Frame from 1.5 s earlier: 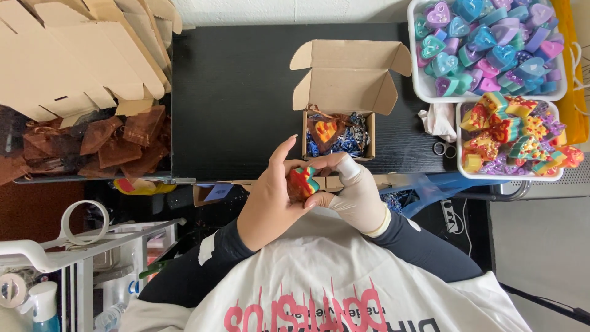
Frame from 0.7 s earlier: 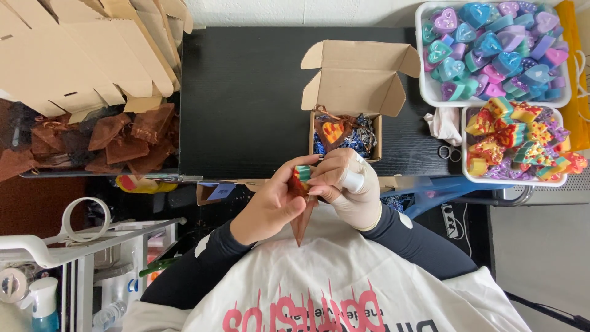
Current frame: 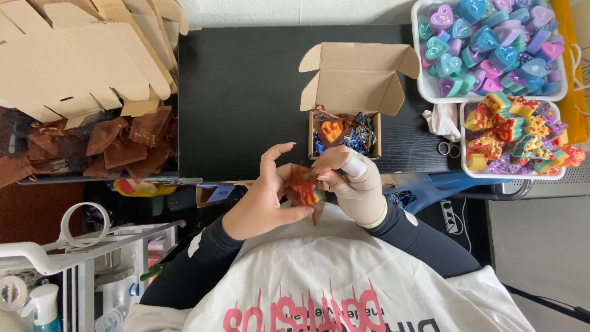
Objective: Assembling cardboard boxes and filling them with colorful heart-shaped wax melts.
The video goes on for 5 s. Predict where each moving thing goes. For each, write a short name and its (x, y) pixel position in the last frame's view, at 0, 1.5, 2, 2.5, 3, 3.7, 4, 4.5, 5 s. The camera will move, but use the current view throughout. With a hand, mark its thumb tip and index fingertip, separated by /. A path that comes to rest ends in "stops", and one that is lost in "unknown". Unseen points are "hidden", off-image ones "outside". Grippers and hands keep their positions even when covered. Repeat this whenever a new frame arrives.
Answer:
rainbow wax melt with red top: (305, 192) (296, 189) (291, 184) (302, 194) (337, 184) (359, 148) (356, 145) stops
brown organza pouch: (305, 189) (300, 182) (294, 180) (305, 189) (338, 178) (359, 146) (356, 143) stops
left hand: (310, 213)/(291, 146) (289, 160)/(300, 167) (270, 149)/(286, 156) (279, 147)/(289, 155) (305, 141)/(313, 147) (327, 169)/(323, 164) (326, 167)/(321, 161) (335, 149)/(334, 131) (333, 149)/(323, 136)
right hand: (316, 176)/(322, 174) (314, 180)/(325, 170) (335, 180)/(330, 169) (331, 187)/(325, 162) (348, 165)/(351, 165) (358, 126)/(366, 126) (358, 125)/(363, 117) (352, 162)/(348, 125) (355, 156)/(358, 122)

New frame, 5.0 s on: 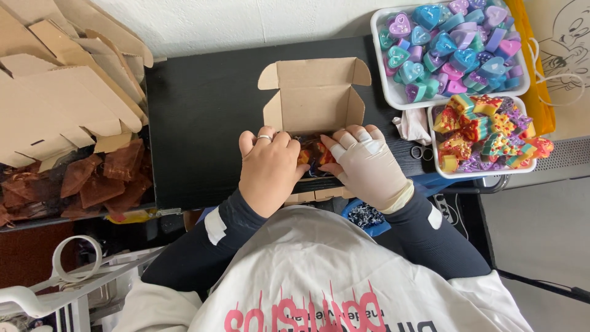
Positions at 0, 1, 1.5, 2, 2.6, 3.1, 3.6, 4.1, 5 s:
small cardboard mailer box: (314, 133) (316, 133) (318, 135) (317, 167) (316, 176) (313, 183) (315, 197) (317, 194) (310, 185)
rainbow wax melt with red top: (324, 155) (329, 153) (329, 153) (328, 167) (328, 183) (326, 188) hidden hidden hidden
brown organza pouch: (323, 154) (329, 152) (329, 152) (328, 167) (328, 183) (326, 188) hidden hidden hidden
brown pouch with orange heart melt: (303, 155) (304, 156) (304, 156) (299, 168) (295, 184) (293, 189) hidden hidden hidden
left hand: (305, 165)/(292, 154) (323, 165)/(306, 142) (304, 168)/(270, 145) (314, 194)/(257, 131) (313, 217)/(273, 144) (306, 217)/(281, 158) (307, 222)/(290, 172) (301, 229)/(293, 188) (290, 204)/(264, 152)
right hand: (326, 169)/(323, 136) (335, 181)/(348, 155) (367, 149)/(385, 110) (336, 189)/(342, 125) (334, 230)/(338, 137) (338, 243)/(338, 147) (333, 241)/(345, 166) (343, 221)/(345, 178) (333, 207)/(361, 139)

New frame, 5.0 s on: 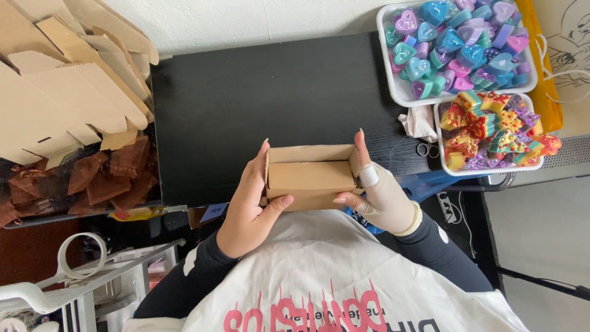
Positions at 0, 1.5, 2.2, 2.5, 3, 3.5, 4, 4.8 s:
small cardboard mailer box: (312, 179) (312, 181) (317, 182) (327, 154) (338, 153) (337, 147) stops
left hand: (291, 198)/(265, 145) (290, 205)/(271, 188) (301, 213)/(278, 139) (321, 189)/(305, 127) (333, 180)/(324, 128) (334, 181)/(322, 127) (335, 176)/(324, 122) (336, 171)/(325, 119)
right hand: (335, 202)/(363, 133) (338, 201)/(355, 175) (347, 206)/(360, 206) (376, 198)/(389, 200) (391, 214)/(396, 212) (414, 179)/(423, 184) (398, 203)/(398, 199) (411, 186)/(408, 186)

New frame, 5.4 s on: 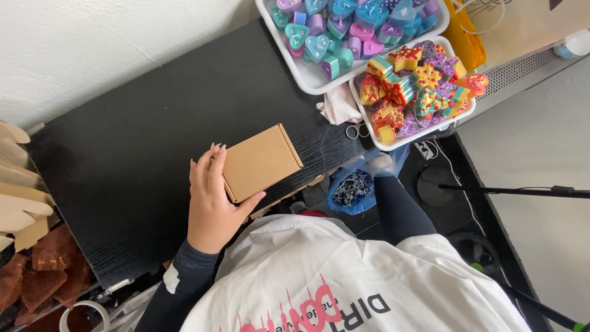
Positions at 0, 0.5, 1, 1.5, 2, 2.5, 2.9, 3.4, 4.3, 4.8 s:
black ribbon: hidden (391, 158) (385, 177) (374, 203) (350, 178) (305, 198) (184, 236) (168, 229) (281, 213) (217, 244)
left hand: (262, 192)/(223, 149) (263, 196)/(216, 154) (259, 213)/(242, 202) (360, 209)/(367, 200) (336, 197)/(351, 194) (279, 218)/(295, 221) outside/(41, 324) (177, 242)/(193, 230) (222, 237)/(233, 241) (224, 256)/(232, 255)
right hand: (364, 161)/(366, 159) (398, 146)/(397, 135) (402, 180)/(405, 171) (388, 204)/(387, 199) (358, 160)/(370, 151) (375, 159)/(379, 158) (365, 158)/(372, 161) (376, 165)/(378, 169) (368, 179)/(378, 194) (304, 261)/(279, 222)

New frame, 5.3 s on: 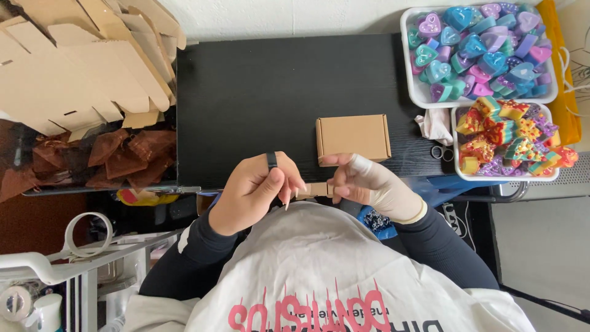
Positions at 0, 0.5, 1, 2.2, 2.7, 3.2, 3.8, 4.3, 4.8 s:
small cardboard mailer box: (353, 139) (353, 139) (353, 139) (353, 139) (339, 125) (307, 155) (321, 193) (317, 210) (312, 182)
black ribbon: (274, 164) (270, 158) (281, 194) (278, 179) (257, 202) hidden hidden hidden (360, 175)
left hand: (283, 174)/(300, 186) (284, 180)/(311, 196) (188, 202)/(225, 219) (251, 188)/(253, 200) (281, 170)/(296, 172) (279, 150)/(295, 150) (292, 178)/(311, 162) (295, 181)/(313, 168) (291, 167)/(305, 150)
right hand: (340, 198)/(321, 162) (318, 192)/(294, 194) (353, 194)/(352, 198) (382, 153)/(382, 122) (347, 166)/(361, 103) (364, 189)/(360, 122) (335, 183)/(319, 159) (333, 191)/(312, 182) (379, 170)/(380, 185)

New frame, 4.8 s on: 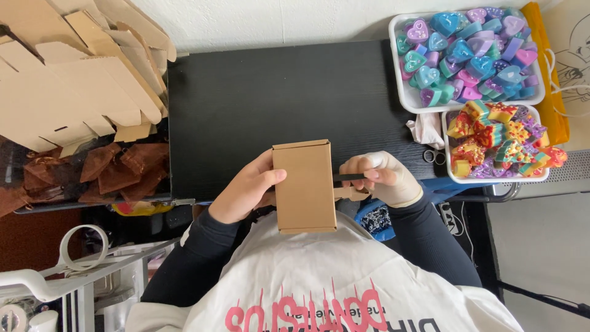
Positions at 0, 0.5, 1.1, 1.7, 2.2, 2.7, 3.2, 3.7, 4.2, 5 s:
small cardboard mailer box: (304, 186) (268, 175) (276, 192) (267, 187) (295, 170) (297, 161) (303, 163) (303, 163) (306, 163) (299, 161)
black ribbon: (350, 177) (333, 178) (329, 189) (324, 201) (346, 180) (337, 163) (341, 163) (379, 144) (381, 157) (407, 153)
left hand: (282, 172)/(296, 155) (243, 151)/(271, 136) (256, 156)/(291, 150) (246, 156)/(276, 149) (276, 152)/(288, 141) (286, 144)/(257, 119) (308, 141)/(319, 90) (370, 144)/(374, 95) (320, 203)/(341, 140) (314, 198)/(343, 154)
right hand: (369, 172)/(371, 186) (354, 176)/(348, 161) (301, 203)/(284, 204) (343, 220)/(348, 208) (370, 192)/(377, 189) (349, 159)/(354, 169) (354, 174)/(360, 140) (370, 147)/(352, 148) (395, 148)/(374, 154) (424, 144)/(406, 150)

